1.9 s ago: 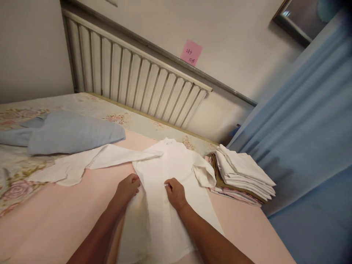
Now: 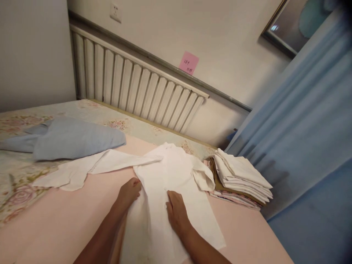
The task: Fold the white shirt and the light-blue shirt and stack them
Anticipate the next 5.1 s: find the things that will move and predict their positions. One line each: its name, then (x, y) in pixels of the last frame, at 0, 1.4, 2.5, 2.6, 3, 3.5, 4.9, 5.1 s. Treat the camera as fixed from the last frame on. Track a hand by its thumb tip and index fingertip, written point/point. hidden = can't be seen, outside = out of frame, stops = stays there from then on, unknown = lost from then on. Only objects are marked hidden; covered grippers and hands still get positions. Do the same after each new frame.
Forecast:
white shirt: (166, 195) (169, 196) (176, 200) (177, 199) (178, 201) (178, 201) (178, 208) (176, 207)
left hand: (141, 184)/(141, 185) (141, 185)/(141, 187) (141, 224)/(146, 209) (140, 228)/(145, 211) (125, 245)/(126, 228) (126, 247)/(123, 251) (127, 250)/(130, 232) (138, 237)/(138, 220)
right hand: (170, 203)/(167, 192) (169, 225)/(166, 208) (188, 237)/(186, 218) (195, 237)/(193, 218) (215, 235)/(215, 223) (222, 233)/(219, 229) (227, 248)/(222, 245) (226, 246)/(222, 246)

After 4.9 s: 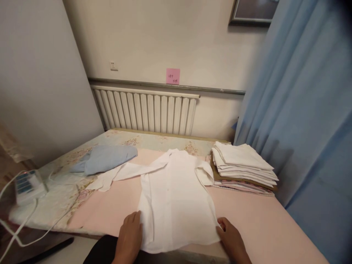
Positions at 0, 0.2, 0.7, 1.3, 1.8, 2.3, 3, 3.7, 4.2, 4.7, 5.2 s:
white shirt: (174, 197) (174, 197) (171, 193) (173, 183) (171, 181) (167, 185) (167, 186) (168, 188) (170, 190) (174, 195) (175, 195)
left hand: (138, 224)/(140, 214) (146, 218)/(147, 208) (151, 199)/(152, 197) (157, 160)/(159, 160) (155, 154)/(155, 154) (130, 176)/(131, 171) (119, 165)/(120, 166) (173, 171)/(174, 169) (142, 205)/(142, 200) unknown
right hand: (219, 226)/(217, 225) (219, 225)/(217, 226) (190, 198)/(188, 191) (189, 199)/(184, 190) stops

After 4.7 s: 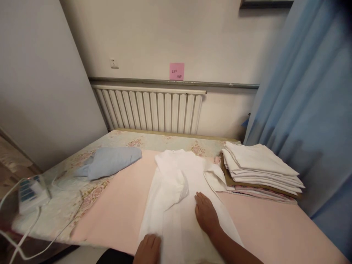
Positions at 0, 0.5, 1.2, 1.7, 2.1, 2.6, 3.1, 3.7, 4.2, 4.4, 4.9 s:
white shirt: (183, 202) (184, 202) (181, 201) (183, 201) (183, 198) (175, 184) (175, 185) (176, 183) (176, 185) (178, 187) (179, 186)
right hand: (199, 205)/(195, 197) (200, 205)/(195, 197) (181, 202)/(178, 198) (202, 167)/(203, 166) (213, 188)/(215, 189) (170, 159)/(170, 158) (157, 154)/(160, 154) (168, 151)/(168, 150) (184, 192)/(180, 185) (192, 206)/(182, 195) (204, 164)/(207, 163)

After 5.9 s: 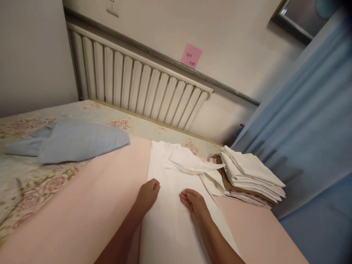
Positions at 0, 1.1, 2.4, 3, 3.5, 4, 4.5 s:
left hand: (157, 186)/(159, 188) (153, 182)/(155, 184) (159, 194)/(161, 184) (159, 196)/(162, 185) (159, 196)/(162, 185) (158, 196)/(161, 187) (158, 193)/(161, 186)
right hand: (185, 193)/(186, 190) (165, 207)/(165, 207) unknown

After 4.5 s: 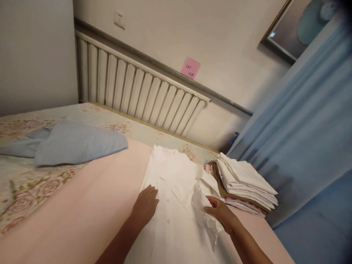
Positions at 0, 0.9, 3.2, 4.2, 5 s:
white shirt: (175, 200) (174, 199) (172, 198) (171, 191) (170, 190)
left hand: (155, 198)/(158, 192) (158, 193)/(158, 196) (158, 182)/(161, 185) (157, 196)/(159, 193) (152, 189)/(153, 188)
right hand: (205, 209)/(199, 201) (165, 239)/(158, 222) unknown

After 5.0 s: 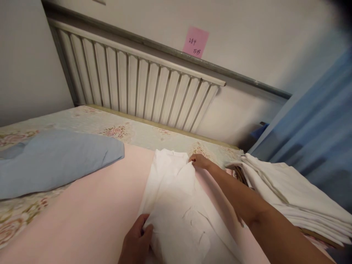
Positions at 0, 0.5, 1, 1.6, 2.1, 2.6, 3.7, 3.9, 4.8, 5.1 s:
white shirt: (180, 216) (177, 216) (174, 218) (179, 233) (179, 246) (176, 235) (177, 243) (177, 243) (176, 259) (176, 257)
left hand: (151, 225)/(155, 219) (145, 214)/(145, 210) (151, 217)/(148, 208) (155, 218)/(152, 213) (168, 234)/(165, 226) (158, 223)/(160, 210) (152, 217)/(154, 210) unknown
right hand: (194, 163)/(189, 165) (190, 160)/(189, 162) (199, 170)/(194, 164) outside/(214, 260) (219, 259)/(214, 256) (196, 205)/(198, 209) outside/(196, 244) outside/(196, 243) outside outside

